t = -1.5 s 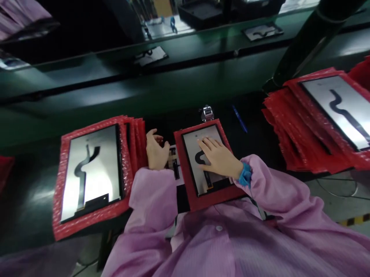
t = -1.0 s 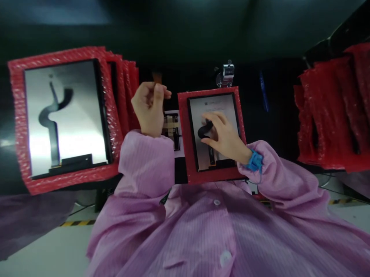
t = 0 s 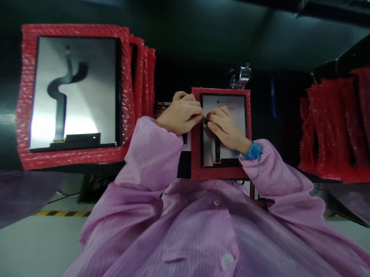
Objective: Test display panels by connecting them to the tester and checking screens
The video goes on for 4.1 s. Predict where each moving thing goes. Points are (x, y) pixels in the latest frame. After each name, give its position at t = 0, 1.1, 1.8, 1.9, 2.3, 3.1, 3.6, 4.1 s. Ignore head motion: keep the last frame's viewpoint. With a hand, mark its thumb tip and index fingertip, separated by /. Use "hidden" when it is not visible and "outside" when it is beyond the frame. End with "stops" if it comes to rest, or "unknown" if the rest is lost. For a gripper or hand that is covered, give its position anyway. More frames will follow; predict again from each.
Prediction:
orange tester ribbon cable: (202, 120) (204, 120) (203, 120) (202, 120) (202, 125) (202, 123) (185, 112) (185, 112)
left hand: (202, 116)/(198, 122) (203, 117)/(198, 124) (203, 120)/(199, 126) (203, 120)/(199, 126) (203, 126)/(199, 129) (204, 126)/(200, 127) (180, 140)/(181, 134) (186, 144)/(186, 130)
right hand: (207, 122)/(208, 129) (206, 122)/(206, 128) (205, 123)/(203, 128) (205, 124)/(203, 128) (205, 128)/(204, 131) (205, 127)/(202, 128) (231, 116)/(226, 112) (255, 160)/(251, 156)

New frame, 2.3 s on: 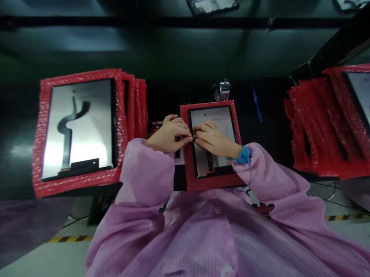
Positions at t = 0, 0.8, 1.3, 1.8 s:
orange tester ribbon cable: (193, 137) (192, 135) (172, 129) (172, 129)
left hand: (192, 138)/(189, 141) (193, 138)/(190, 139) (171, 155)/(172, 148) (179, 157)/(179, 143)
right hand: (195, 140)/(195, 142) (194, 140)/(193, 140) (214, 128)/(210, 124) (246, 165)/(242, 161)

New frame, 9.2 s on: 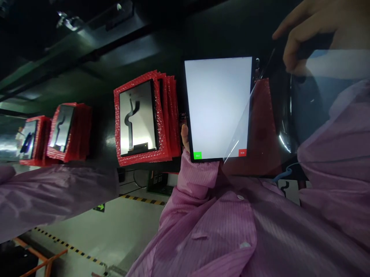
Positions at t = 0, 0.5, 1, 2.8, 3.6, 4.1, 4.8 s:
display panel with black flex cable: hidden (224, 110) (240, 119) (243, 127) (240, 130) stops
orange tester ribbon cable: hidden hidden (203, 107) (203, 107) (208, 115) (207, 115) (210, 124)

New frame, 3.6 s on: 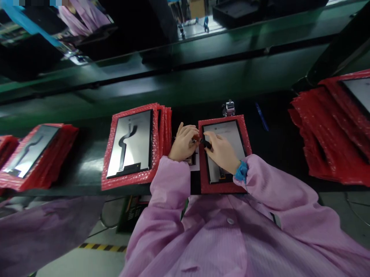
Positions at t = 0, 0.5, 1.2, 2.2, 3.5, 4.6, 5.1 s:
display panel with black flex cable: (225, 151) (225, 151) (225, 151) (225, 151) (206, 155) (135, 145) (135, 145)
red bubble-wrap sleeve: (225, 155) (225, 155) (225, 155) (225, 155) (205, 157) (135, 148) (135, 148)
orange tester ribbon cable: (198, 138) (197, 139) (200, 146) (193, 134) hidden (186, 124) (186, 124)
left hand: (199, 141)/(199, 139) (200, 140)/(203, 135) (199, 147)/(198, 150) (190, 135)/(194, 136) (184, 169)/(183, 165) unknown
right hand: (208, 147)/(203, 136) (206, 145)/(198, 137) (204, 148)/(202, 150) (206, 141)/(208, 148) (238, 111)/(235, 112) (215, 143)/(209, 142) outside

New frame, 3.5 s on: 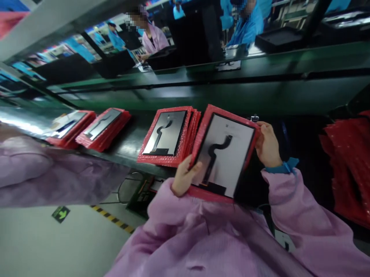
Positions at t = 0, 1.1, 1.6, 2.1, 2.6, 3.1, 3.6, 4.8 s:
display panel with black flex cable: (223, 155) (168, 133) stops
red bubble-wrap sleeve: (221, 157) (168, 135) stops
display panel with black flex cable: outside outside outside outside (362, 180) (253, 167) (247, 159) (244, 162)
red bubble-wrap sleeve: outside outside outside outside (350, 188) (251, 173) (245, 166) (244, 164)
right hand: (261, 125)/(258, 125) (232, 150)/(227, 148) outside outside (368, 262)/outside (274, 193)/(268, 184) (270, 178)/(270, 169) (232, 159)/(239, 143)

